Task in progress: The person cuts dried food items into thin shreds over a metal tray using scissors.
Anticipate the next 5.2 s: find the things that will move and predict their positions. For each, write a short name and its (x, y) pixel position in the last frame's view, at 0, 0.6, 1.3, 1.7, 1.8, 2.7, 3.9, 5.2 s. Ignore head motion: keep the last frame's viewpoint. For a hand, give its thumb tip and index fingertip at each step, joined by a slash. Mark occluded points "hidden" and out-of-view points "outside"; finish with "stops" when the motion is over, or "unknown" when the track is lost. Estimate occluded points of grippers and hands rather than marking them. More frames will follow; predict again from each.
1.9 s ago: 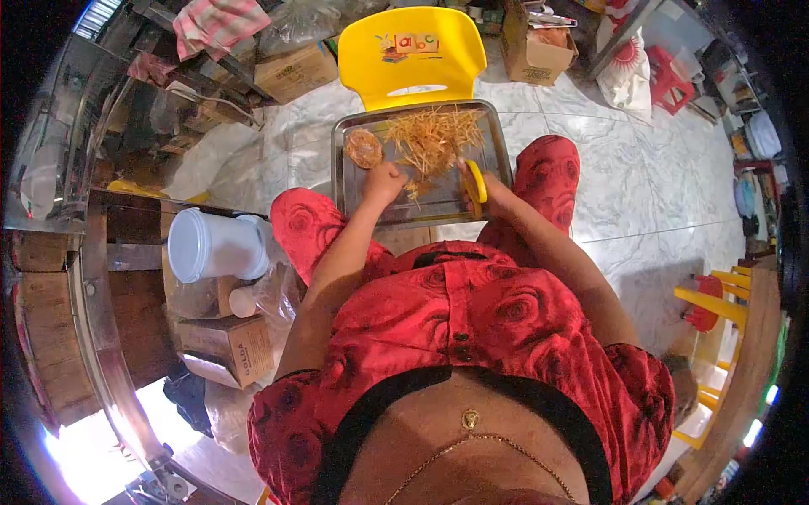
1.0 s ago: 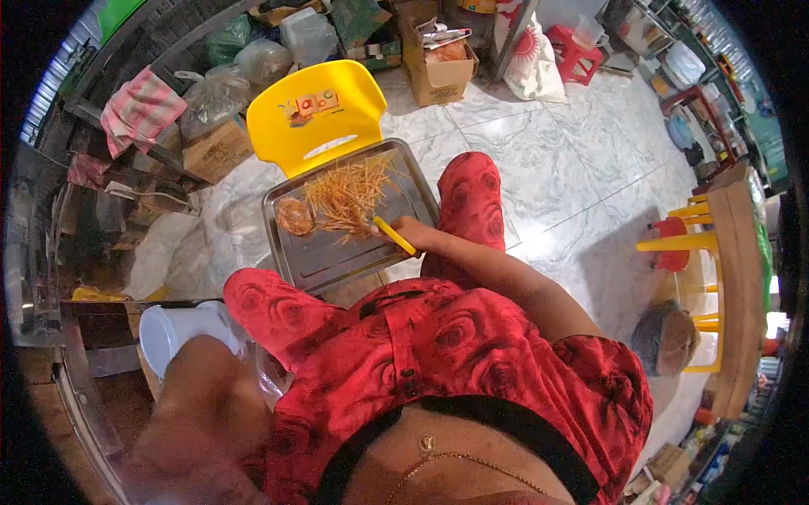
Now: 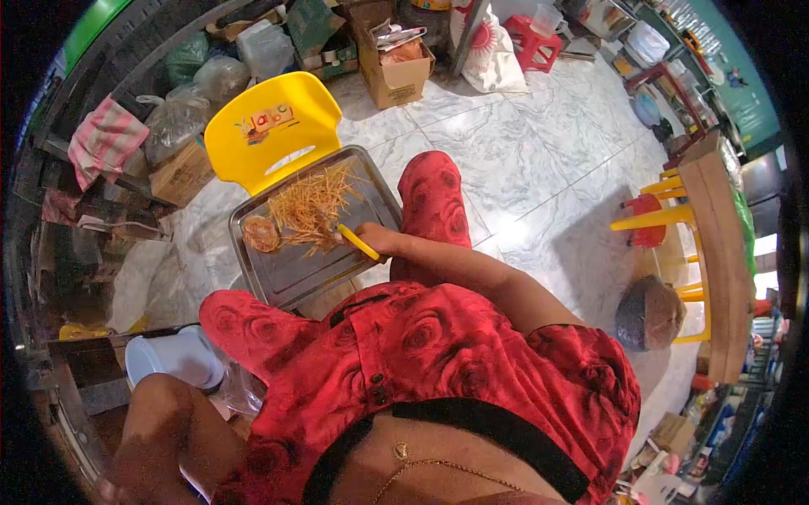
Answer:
yellow-handled scissors: (346, 234) (348, 233) (346, 234) (344, 235) (344, 233) (341, 230) (338, 235) (296, 199)
left hand: outside outside/(220, 478) (253, 310)/(238, 304) (254, 314)/(238, 308) (261, 318)/(246, 312) (254, 309)/(240, 305) (272, 242)/(248, 222) (223, 339)/(193, 326)
right hand: (352, 255)/(361, 254) (339, 242)/(356, 250) (337, 241)/(353, 250) (337, 241)/(353, 250) (337, 239)/(354, 249) (336, 238)/(353, 248) (334, 245)/(353, 254) (293, 200)/(301, 212)

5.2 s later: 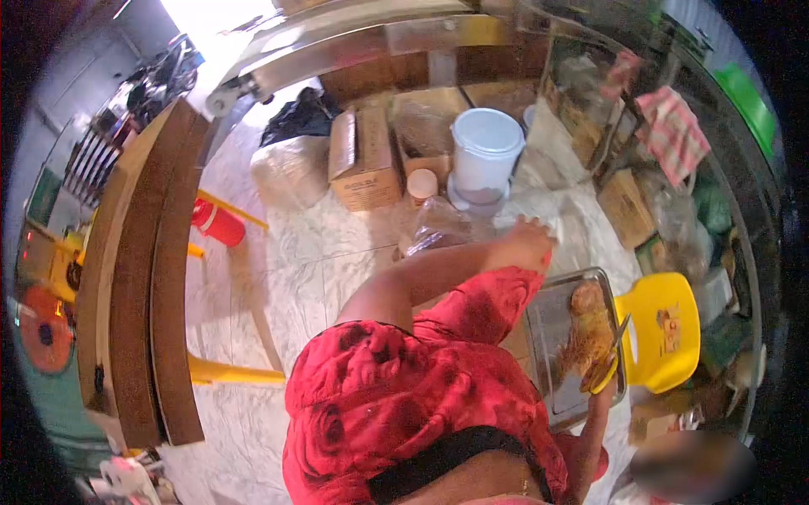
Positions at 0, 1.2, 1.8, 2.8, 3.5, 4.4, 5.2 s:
yellow-handled scissors: (613, 360) (584, 360) (571, 372) (598, 383) (596, 375) (597, 359) (575, 373)
flat orange dried food piece: (587, 299) (587, 299) (587, 299) (588, 289) (584, 289) (592, 265) (591, 318)
left hand: (541, 275)/(557, 244) outside outside (589, 309)/(594, 289) (591, 288)/(589, 281) (599, 271)/(604, 258) (599, 322)/(610, 312)
right hand: (614, 358)/(601, 360) (582, 367)/(592, 363) (570, 379)/(577, 382) (594, 385)/(593, 397) (588, 381)/(590, 387) (590, 365)/(587, 370) (567, 377)/(565, 371)

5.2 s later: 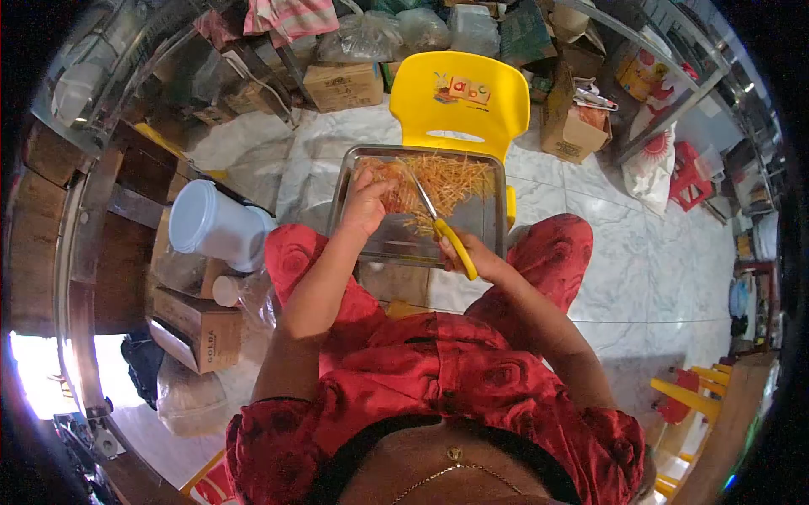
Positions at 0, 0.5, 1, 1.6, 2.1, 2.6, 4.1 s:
left hand: (392, 183)/(390, 164) (387, 180)/(383, 166) (396, 181)/(396, 173) (382, 170)/(380, 162) (386, 172)/(384, 165) (392, 179)/(389, 167) (385, 174)/(382, 166)

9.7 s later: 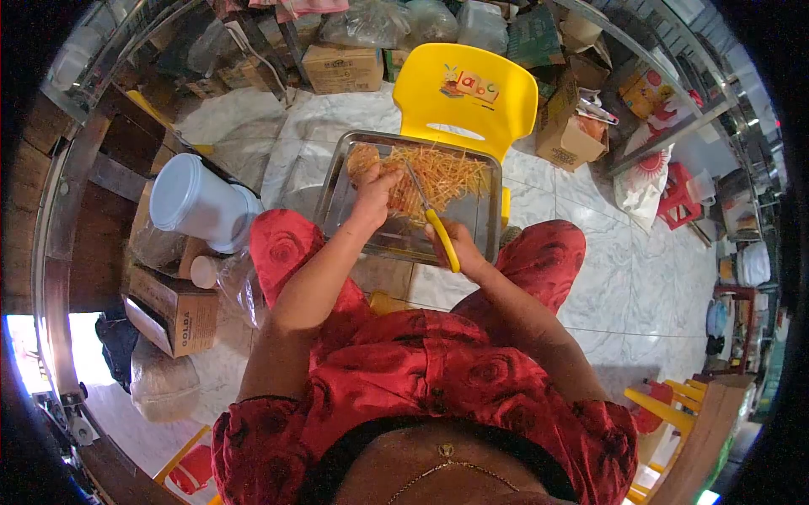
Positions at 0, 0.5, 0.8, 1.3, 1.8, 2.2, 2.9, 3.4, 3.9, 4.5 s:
flat orange dried food piece: (399, 191) (376, 169) (380, 174) (389, 179) (392, 184) (401, 192) (379, 171) (381, 177) (391, 182) (400, 192)
left hand: (399, 171)/(397, 164) (373, 155)/(371, 148) (379, 158)/(377, 151) (386, 165)/(383, 156) (389, 168)/(386, 157) (401, 176)/(399, 167) (376, 156)/(374, 149) (380, 159)/(379, 152) (386, 164)/(385, 155) (400, 175)/(391, 160)

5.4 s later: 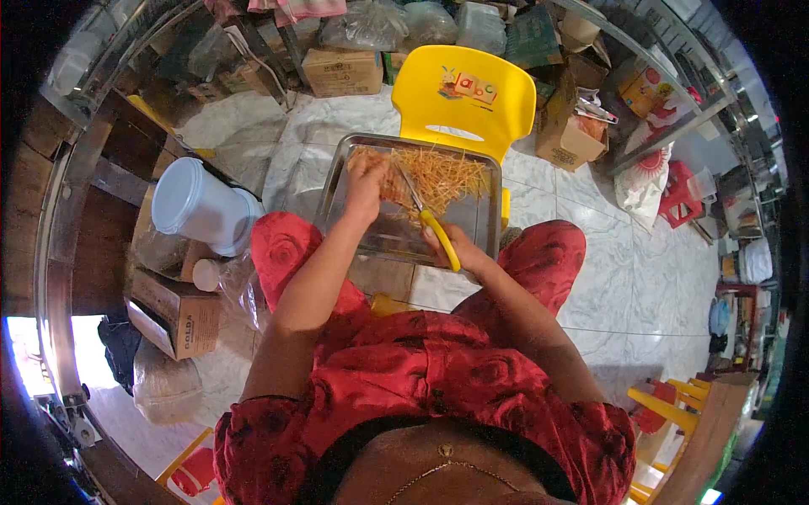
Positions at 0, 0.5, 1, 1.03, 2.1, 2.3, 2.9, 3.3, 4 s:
flat orange dried food piece: (389, 181) (374, 170) (378, 174) (379, 174) (386, 184) (384, 185) (389, 191) (390, 195) (390, 200)
left hand: (388, 165)/(385, 157) (371, 157)/(371, 151) (374, 161)/(372, 154) (374, 161)/(373, 154) (381, 167)/(384, 164) (380, 168)/(383, 166) (387, 173)/(389, 167) (383, 175)/(386, 170) (384, 180)/(386, 173)
right hand: (421, 232)/(420, 230) (422, 238)/(420, 236) (420, 239)/(423, 242) (420, 239)/(423, 242) (420, 238)/(429, 236) (418, 239)/(429, 241) stops

